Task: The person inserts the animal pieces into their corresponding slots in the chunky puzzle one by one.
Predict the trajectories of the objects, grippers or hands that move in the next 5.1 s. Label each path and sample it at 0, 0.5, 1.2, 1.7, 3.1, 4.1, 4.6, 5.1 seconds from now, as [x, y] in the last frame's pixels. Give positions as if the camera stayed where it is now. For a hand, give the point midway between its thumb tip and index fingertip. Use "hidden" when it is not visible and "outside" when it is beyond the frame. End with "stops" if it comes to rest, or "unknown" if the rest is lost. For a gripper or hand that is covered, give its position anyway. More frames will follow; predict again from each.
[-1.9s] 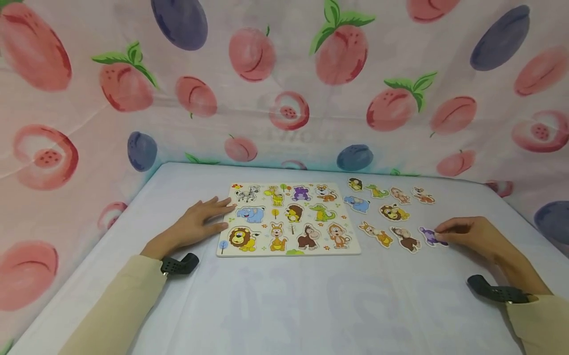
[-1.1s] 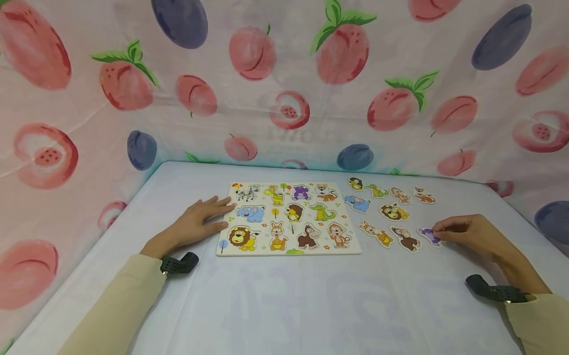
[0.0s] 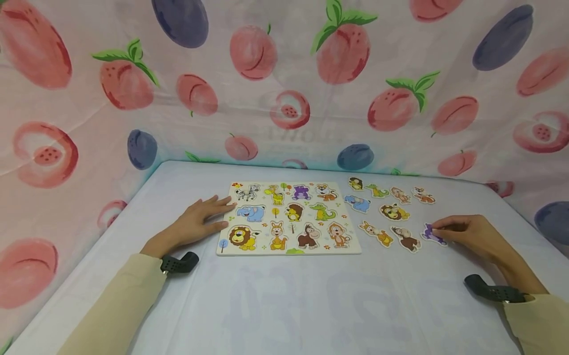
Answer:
purple hippo puzzle piece: [433, 234] [432, 229] [416, 215] [397, 202] [346, 187] [312, 183] [303, 186] [301, 189]
right hand: [431, 230] [431, 224] [417, 210] [397, 199] [345, 185] [312, 182] [304, 184] [302, 185]

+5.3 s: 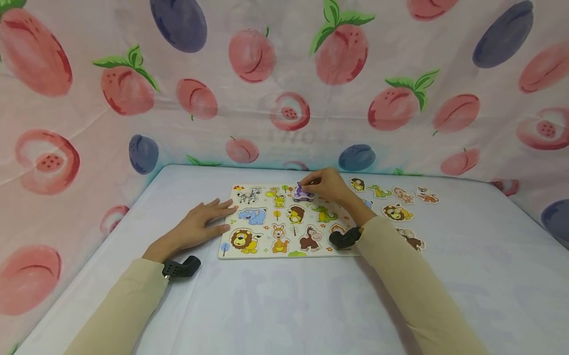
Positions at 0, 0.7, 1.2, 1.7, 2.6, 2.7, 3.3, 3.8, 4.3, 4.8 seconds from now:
right hand: [302, 188] [302, 189] [301, 190] [302, 191] [305, 187] [309, 182] [342, 175] [369, 166] [397, 170] [421, 177]

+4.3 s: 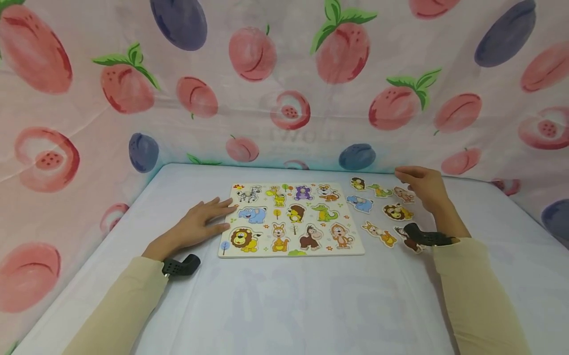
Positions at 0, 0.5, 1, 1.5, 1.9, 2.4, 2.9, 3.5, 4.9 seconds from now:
orange tiger puzzle piece: [427, 195] [427, 195] [427, 195] [427, 195] [423, 195] [424, 197] [424, 197] [424, 198] [415, 183]
right hand: [398, 170] [421, 177] [431, 180] [425, 186] [428, 190] [427, 193] [425, 194] [424, 196] [416, 180]

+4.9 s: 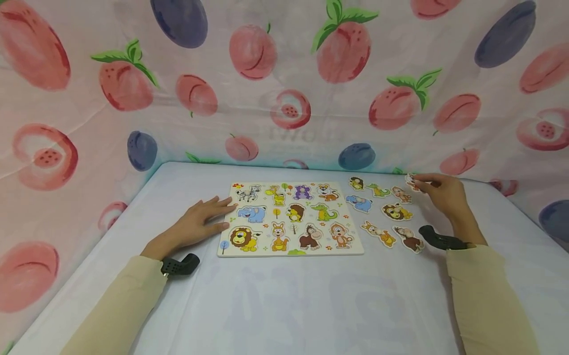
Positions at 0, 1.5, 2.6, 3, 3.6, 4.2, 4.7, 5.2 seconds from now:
orange tiger puzzle piece: [415, 183] [365, 170] [335, 175] [331, 180] [330, 189] stops
right hand: [415, 180] [367, 169] [336, 174] [333, 179] [330, 186] [326, 189] stops

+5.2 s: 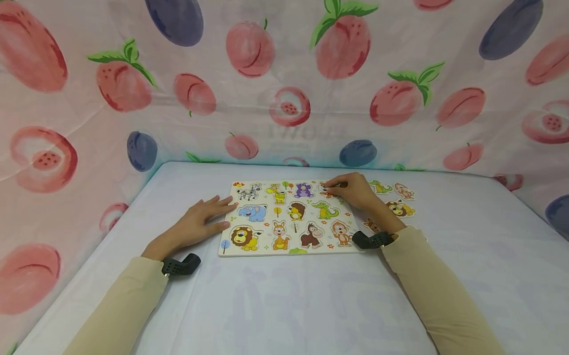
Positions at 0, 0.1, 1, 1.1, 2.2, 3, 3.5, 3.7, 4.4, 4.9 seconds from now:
right hand: [327, 188] [327, 188] [331, 185] [334, 181] [359, 193] [359, 198] [359, 198] [359, 197] [360, 195] [358, 191]

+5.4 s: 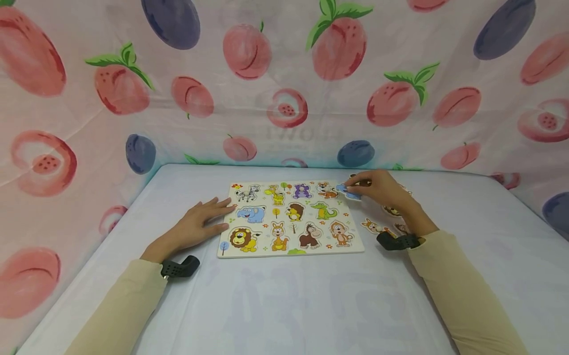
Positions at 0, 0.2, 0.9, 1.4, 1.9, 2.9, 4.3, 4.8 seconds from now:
blue elephant puzzle piece: [349, 192] [343, 190] [313, 189] [291, 193] [276, 199] [255, 208] [250, 214] [251, 214]
right hand: [348, 188] [343, 187] [313, 187] [292, 192] [276, 196] [254, 204] [249, 211] [249, 212]

